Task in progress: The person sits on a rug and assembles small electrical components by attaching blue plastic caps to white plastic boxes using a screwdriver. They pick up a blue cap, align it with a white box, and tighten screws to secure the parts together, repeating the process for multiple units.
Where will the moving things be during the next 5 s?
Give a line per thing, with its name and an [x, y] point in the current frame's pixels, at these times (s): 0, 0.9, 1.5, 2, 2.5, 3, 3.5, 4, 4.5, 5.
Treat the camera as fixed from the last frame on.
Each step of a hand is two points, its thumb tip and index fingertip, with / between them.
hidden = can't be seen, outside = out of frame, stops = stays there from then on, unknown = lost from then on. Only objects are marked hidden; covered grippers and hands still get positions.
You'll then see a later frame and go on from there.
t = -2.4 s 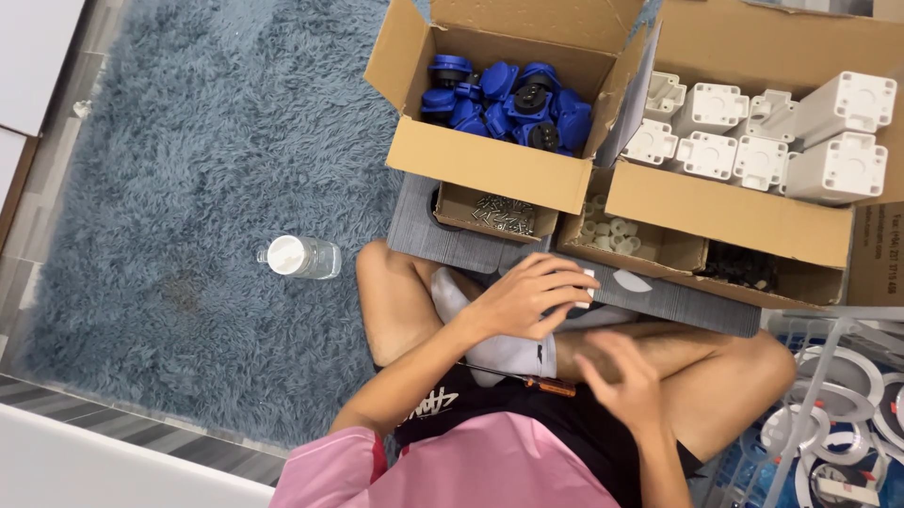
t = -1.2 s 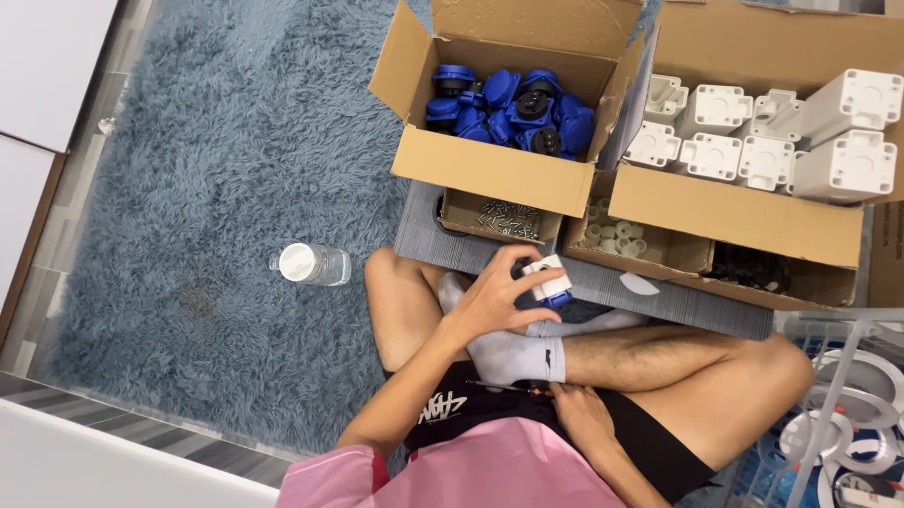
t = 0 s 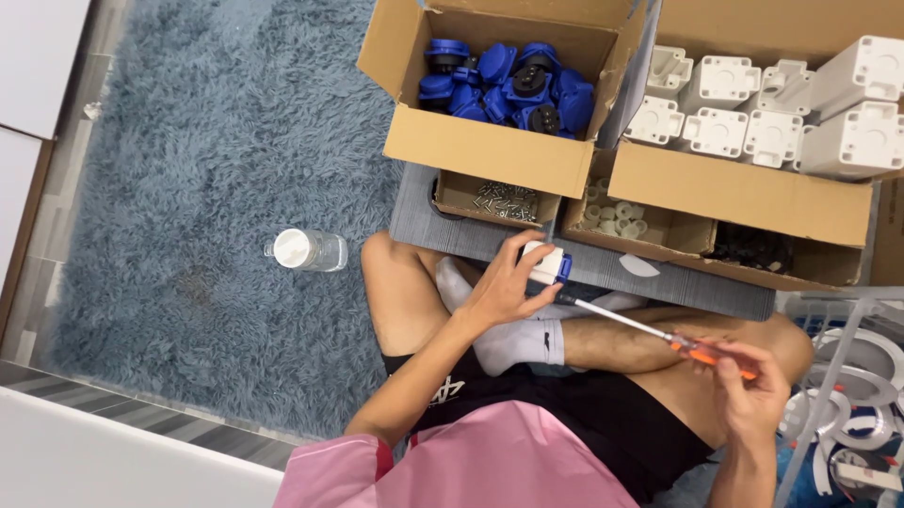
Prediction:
orange-handled screwdriver: [664, 336] [662, 317] [658, 316] [653, 319] [656, 315] stops
right hand: [719, 360]/[721, 350] [722, 332]/[722, 327] [704, 336]/[708, 323] [705, 327]/[694, 319] [704, 333]/[700, 321] [696, 343]/[708, 328] [692, 342]/[705, 326] [695, 341]/[711, 326] [694, 342]/[710, 325] [699, 337]/[711, 323]

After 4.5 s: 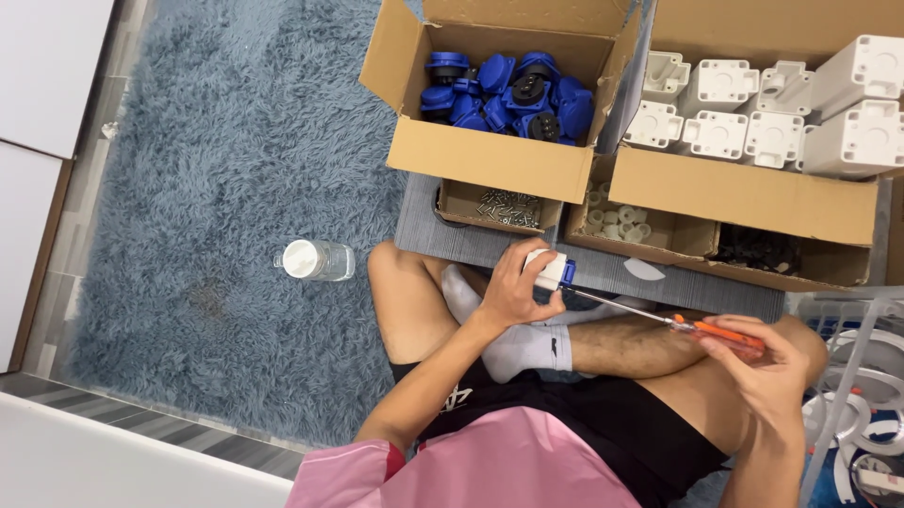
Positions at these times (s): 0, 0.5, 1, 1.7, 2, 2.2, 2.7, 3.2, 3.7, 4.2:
orange-handled screwdriver: [667, 319] [667, 319] [667, 318] [668, 319] [667, 320] [668, 321] [676, 323] [684, 320] [692, 310] [682, 325]
left hand: [558, 288]/[552, 256] [558, 288]/[553, 256] [558, 288]/[553, 255] [558, 288]/[552, 255] [559, 288]/[552, 254] [562, 288]/[552, 255] [566, 285]/[568, 267] [540, 252]/[541, 241] [560, 278]/[550, 257] [559, 289]/[563, 254]
right hand: [700, 343]/[716, 326] [706, 338]/[718, 324] [705, 340]/[717, 324] [712, 341]/[714, 321] [711, 340]/[718, 325] [706, 343]/[714, 329] [715, 349]/[722, 337] [725, 345]/[733, 336] [731, 349]/[744, 336] [748, 351]/[756, 346]

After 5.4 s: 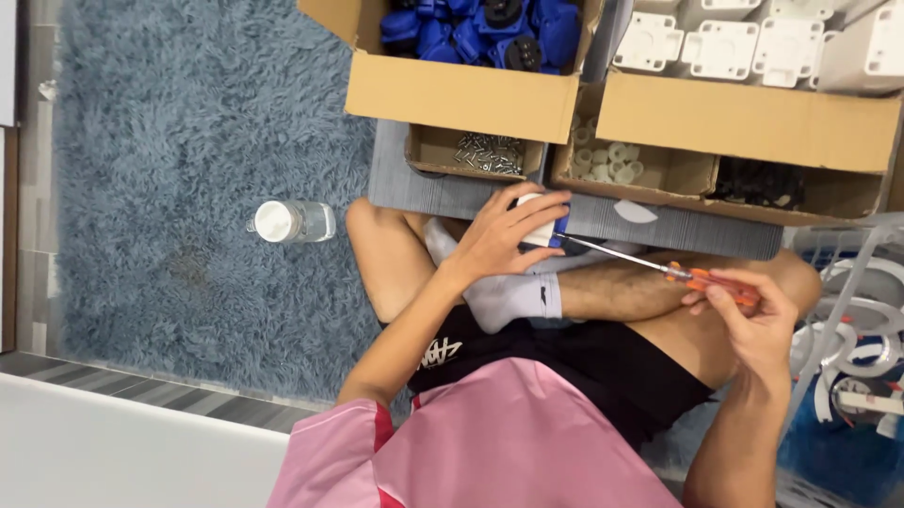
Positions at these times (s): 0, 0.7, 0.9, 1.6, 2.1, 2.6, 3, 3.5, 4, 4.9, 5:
left hand: [565, 251]/[566, 209] [565, 251]/[564, 211] [565, 251]/[566, 212] [566, 252]/[566, 212] [560, 244]/[566, 213] [556, 238]/[565, 213] stops
right hand: [710, 290]/[715, 274] [719, 274]/[700, 266] [710, 282]/[712, 266] [703, 289]/[718, 272] [704, 281]/[710, 272] [706, 282]/[714, 267] [719, 269]/[712, 260] [716, 272]/[712, 262] [716, 268]/[709, 262] [704, 280]/[701, 278] [698, 283]/[705, 279]

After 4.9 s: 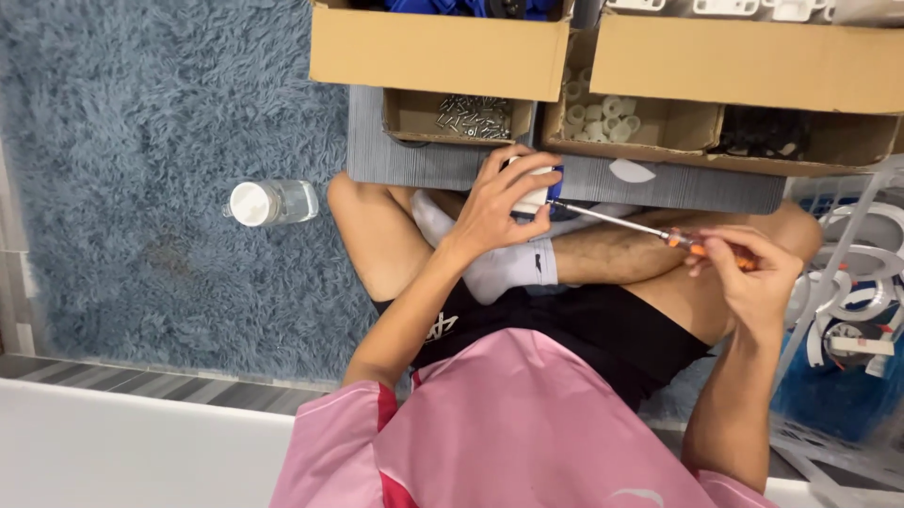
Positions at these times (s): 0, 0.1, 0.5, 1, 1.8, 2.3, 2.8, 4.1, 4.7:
white socket box with blue cap: [534, 185] [533, 191] [535, 187] [531, 194] [534, 190] [542, 186] [544, 189] [548, 190] [552, 195]
orange-handled screwdriver: [655, 231] [658, 236] [666, 230] [684, 228] [690, 220] [679, 226] stops
left hand: [545, 204]/[556, 182] [546, 204]/[557, 182] [551, 202]/[559, 180] [546, 196]/[550, 186] [555, 214]/[542, 167] [559, 211]/[553, 174] [565, 211]/[558, 196] [558, 213]/[573, 196] [556, 211]/[579, 199]
right hand: [707, 239]/[704, 237] [701, 243]/[708, 239] [709, 251]/[723, 246] [729, 253]/[747, 249] [744, 247]/[753, 239] [743, 245]/[746, 236] [740, 249]/[745, 243] [710, 263]/[727, 250] [720, 248]/[738, 239]

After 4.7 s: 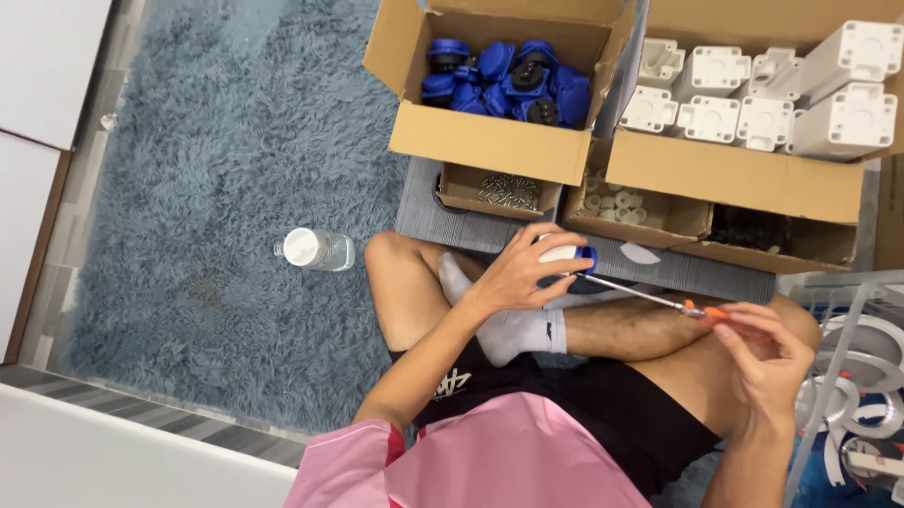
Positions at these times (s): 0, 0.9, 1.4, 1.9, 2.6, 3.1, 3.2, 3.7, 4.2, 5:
orange-handled screwdriver: [674, 305] [670, 311] [671, 307] [669, 307] [674, 308] [674, 307] [673, 310] [688, 315] [699, 327] [691, 304]
left hand: [571, 275]/[591, 265] [567, 273]/[590, 265] [562, 274]/[588, 264] [559, 273]/[588, 265] [564, 271]/[589, 265] [566, 271]/[588, 265] [567, 270]/[588, 264] [579, 273]/[585, 262] [580, 273]/[585, 270] [586, 288]/[579, 240]
right hand: [715, 326]/[730, 319] [715, 314]/[711, 305] [725, 307]/[712, 306] [724, 311]/[711, 304] [720, 317]/[715, 308] [706, 330]/[723, 300] [715, 323]/[719, 305] [732, 329]/[740, 323] [745, 343]/[758, 341] [742, 331]/[748, 323]

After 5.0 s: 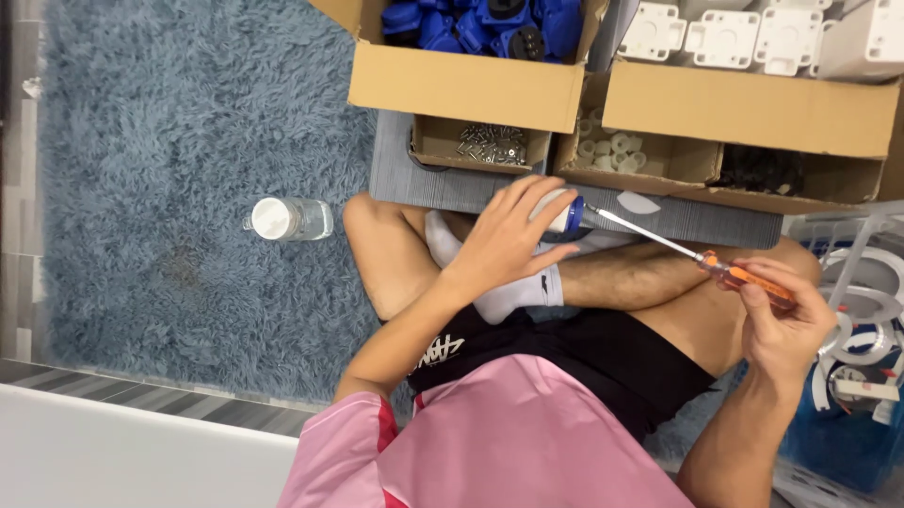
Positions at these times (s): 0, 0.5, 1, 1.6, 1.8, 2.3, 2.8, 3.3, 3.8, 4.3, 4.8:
orange-handled screwdriver: [692, 254] [689, 258] [680, 264] [672, 258] stops
left hand: [580, 247]/[572, 194] [571, 231]/[570, 196] [575, 234]/[573, 212] [567, 232]/[573, 216] [564, 232]/[571, 217] [565, 232]/[574, 218] stops
right hand: [746, 280]/[752, 271] [750, 282]/[751, 273] [740, 283]/[740, 275] [732, 277]/[731, 267] [732, 275]/[730, 266] [735, 265]/[716, 267] [704, 286]/[719, 262] [710, 281]/[722, 261] [720, 280]/[732, 261] [710, 279]/[729, 262] [721, 271]/[734, 259]

